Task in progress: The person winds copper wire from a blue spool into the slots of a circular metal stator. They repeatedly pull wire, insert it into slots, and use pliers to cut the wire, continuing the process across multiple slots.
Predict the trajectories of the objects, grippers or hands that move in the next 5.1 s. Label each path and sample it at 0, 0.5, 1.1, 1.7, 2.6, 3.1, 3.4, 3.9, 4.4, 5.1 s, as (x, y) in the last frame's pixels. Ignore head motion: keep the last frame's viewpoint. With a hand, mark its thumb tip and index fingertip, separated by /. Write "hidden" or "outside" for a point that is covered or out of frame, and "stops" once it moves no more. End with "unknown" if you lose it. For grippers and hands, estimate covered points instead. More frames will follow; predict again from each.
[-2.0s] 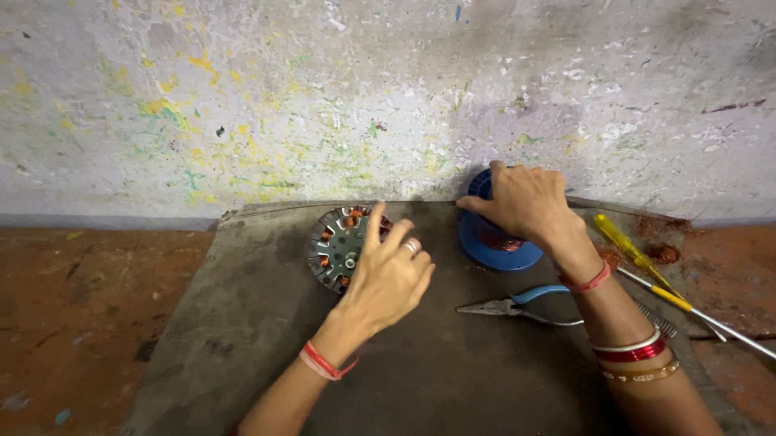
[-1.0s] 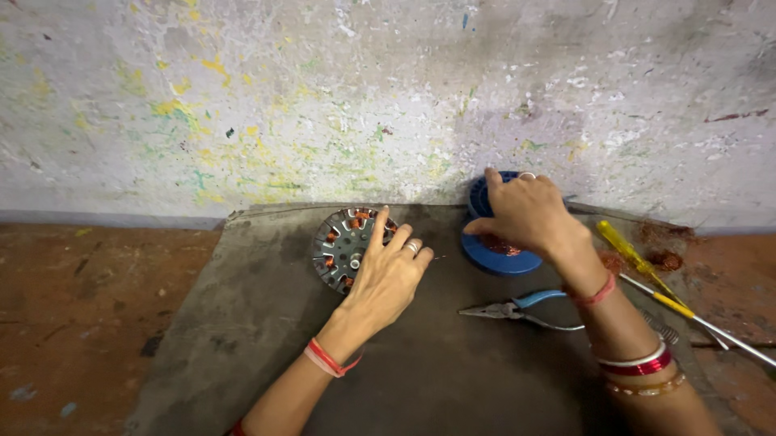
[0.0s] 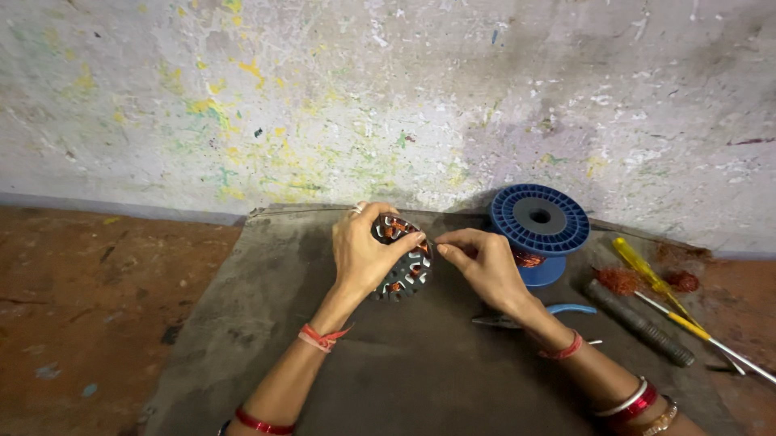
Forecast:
blue spool of copper wire: (535, 234) (535, 234) (535, 234) (535, 234) (535, 234) (525, 227) (527, 229) (518, 233) (504, 228) (516, 231)
left hand: (420, 235)/(395, 217) (437, 252)/(415, 227) (418, 235)/(392, 213) (433, 246)/(412, 226) (418, 240)/(421, 215) (457, 270)/(443, 270) (457, 275)/(443, 271) (449, 272)/(451, 258) (431, 265)/(422, 206) (384, 232)/(382, 211)
right hand: (442, 250)/(441, 239) (445, 249)/(441, 241) (452, 248)/(446, 232) (452, 246)/(453, 243) (464, 237)/(463, 242) (482, 196)/(526, 195) (520, 249)/(519, 195) (523, 258)/(508, 197) (509, 242)/(490, 186) (539, 234)/(503, 192)

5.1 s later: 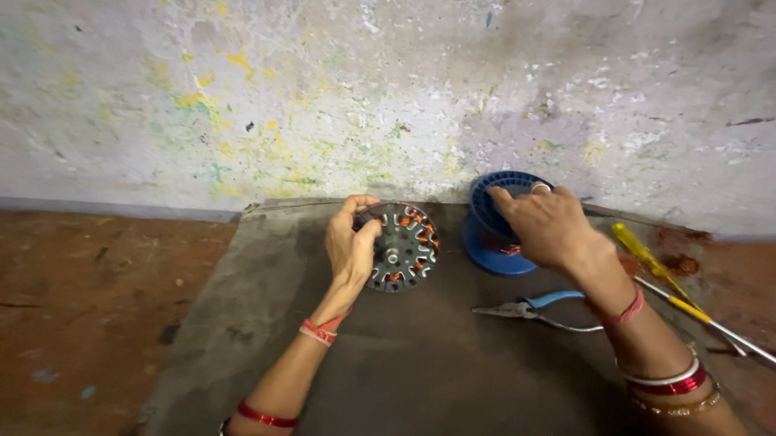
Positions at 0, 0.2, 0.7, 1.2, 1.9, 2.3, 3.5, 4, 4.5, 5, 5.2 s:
round metal stator with copper coils: (395, 247) (383, 245) (388, 251) (394, 253) (402, 257) (403, 257) (368, 242) (371, 239) (365, 240) (371, 238) (373, 243)
left hand: (376, 225)/(374, 204) (365, 200)/(363, 200) (377, 201)/(378, 210) (388, 205)/(385, 211) (399, 213)/(391, 216) (405, 215)/(391, 218) (440, 268)/(432, 254) (441, 268)/(430, 265) (421, 259)/(431, 234) (410, 226)/(392, 195) (399, 219)/(394, 202)
right hand: (533, 224)/(496, 183) (474, 252)/(455, 213) (440, 266)/(438, 260) (458, 255)/(453, 258) (452, 259)/(449, 256) (455, 256)/(451, 264) (466, 250)/(467, 243) (447, 212)/(496, 183) (495, 249)/(499, 181) (507, 241)/(495, 172) (497, 226)/(495, 176)

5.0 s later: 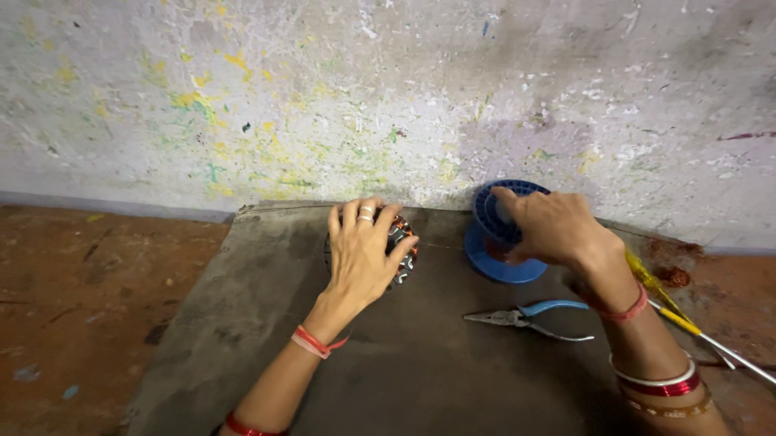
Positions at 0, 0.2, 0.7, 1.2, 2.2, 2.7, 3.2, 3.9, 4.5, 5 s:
thin copper wire strand: hidden hidden (423, 262) (436, 264) (430, 266) (427, 266) (440, 257) hidden hidden (441, 250)
left hand: (414, 238)/(397, 206) (403, 230)/(398, 213) (411, 240)/(405, 220) (405, 230)/(395, 214) (407, 227)/(395, 216) (424, 241)/(409, 230) (410, 229)/(395, 220) (378, 212)/(366, 207) (406, 227)/(394, 222) (393, 222)/(386, 220)
right hand: (511, 255)/(500, 185) (501, 240)/(500, 189) (431, 268)/(430, 255) (444, 263)/(444, 263) (437, 279)/(441, 234) (434, 270)/(431, 269) (449, 258)/(445, 260) (443, 269)/(453, 231) (429, 286)/(425, 272) (459, 247)/(454, 248)

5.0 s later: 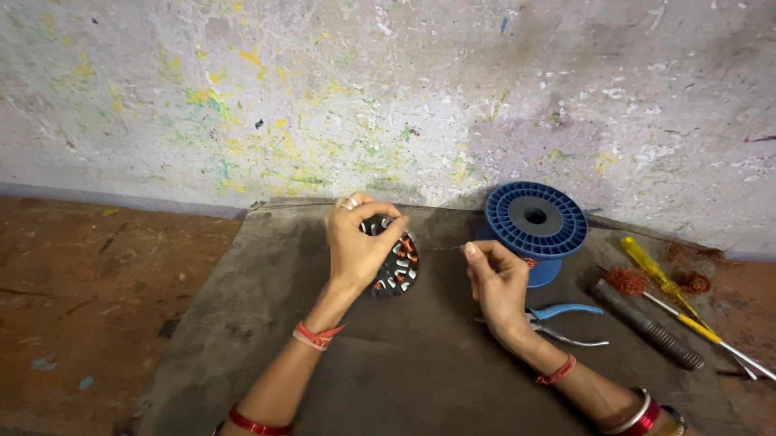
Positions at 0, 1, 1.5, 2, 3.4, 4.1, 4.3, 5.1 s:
round metal stator with copper coils: (382, 256) (388, 260) (371, 248) (374, 248) (368, 250) (370, 244) stops
thin copper wire strand: (449, 248) (439, 264) hidden hidden hidden hidden hidden hidden
left hand: (400, 219)/(393, 218) (426, 236)/(416, 233) (378, 205)/(372, 201) (385, 209)/(377, 207) (373, 205)/(368, 201) (455, 279)/(456, 239) (461, 281)/(459, 249) (491, 333)/(477, 336)
right hand: (467, 246)/(461, 247) (444, 265)/(443, 269) (460, 257)/(457, 259) (448, 275)/(457, 233) (454, 261)/(449, 264) (449, 261)/(440, 254) (503, 248)/(496, 224) (483, 226)/(518, 182)

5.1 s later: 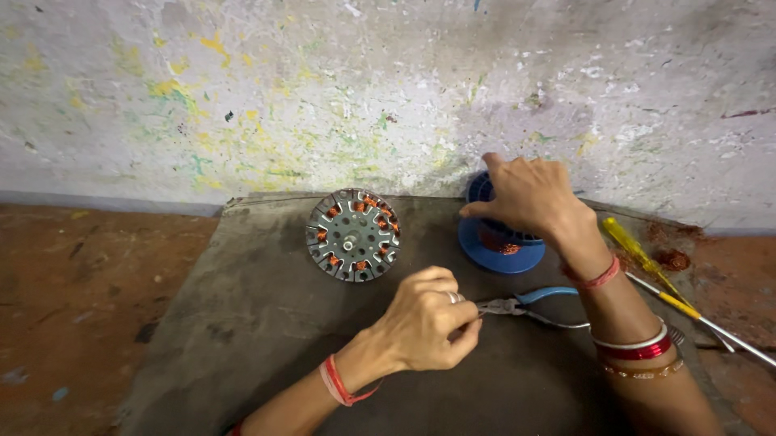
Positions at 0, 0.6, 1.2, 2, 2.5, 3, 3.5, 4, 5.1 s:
round metal stator with copper coils: (353, 235) (353, 235) (353, 235) (353, 235) (353, 235) (354, 244) (366, 236) (375, 244) (362, 240)
blue spool of copper wire: (507, 222) (516, 218) (518, 218) (528, 225) (530, 222) (527, 226) (541, 220) stops
thin copper wire strand: hidden hidden (471, 301) (466, 283) (477, 270) (456, 260) (437, 252) (420, 243) hidden
left hand: (476, 321)/(462, 325) (463, 307)/(446, 312) (464, 303)/(447, 305) (453, 289)/(452, 284) (424, 283)/(449, 265) (418, 260)/(431, 229) (383, 215)/(355, 184) (403, 230)/(380, 202) (375, 210)/(348, 193)
right hand: (465, 214)/(500, 168) (469, 225)/(492, 165) (507, 242)/(498, 165) (513, 242)/(513, 162) (506, 239)/(513, 173) (508, 242)/(516, 191) (422, 222)/(410, 185) (422, 245)/(419, 240) (423, 260)/(423, 217)

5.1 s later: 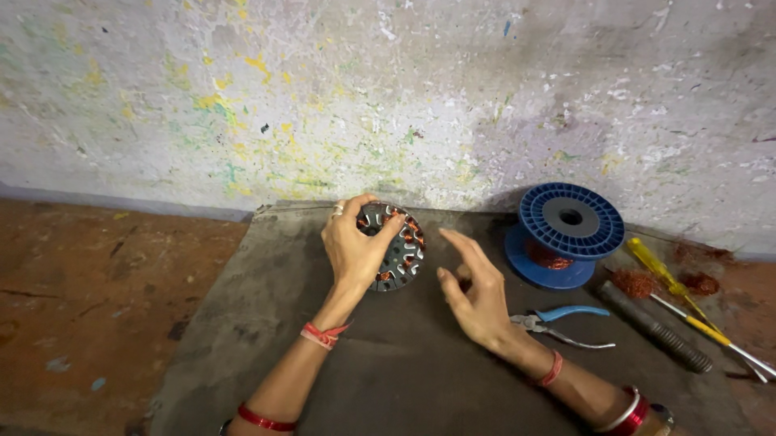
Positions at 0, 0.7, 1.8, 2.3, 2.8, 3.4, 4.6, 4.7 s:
round metal stator with copper coils: (386, 247) (388, 251) (393, 251) (390, 251) (369, 241) (383, 248) (378, 242) (378, 242)
thin copper wire strand: hidden (461, 241) hidden (451, 247) hidden hidden (491, 285) (489, 279)
left hand: (399, 219)/(373, 201) (402, 216)/(377, 209) (414, 225)/(389, 212) (412, 223)/(386, 211) (367, 203)/(351, 200) (394, 215)/(372, 204) (493, 299)/(468, 299) (484, 297)/(472, 280)
right hand: (444, 269)/(446, 227) (472, 243)/(465, 247) (440, 264)/(436, 242) (464, 246)/(458, 249) (471, 239)/(466, 234) (455, 252)/(453, 240) (550, 184)/(550, 174) (546, 204)/(554, 191)

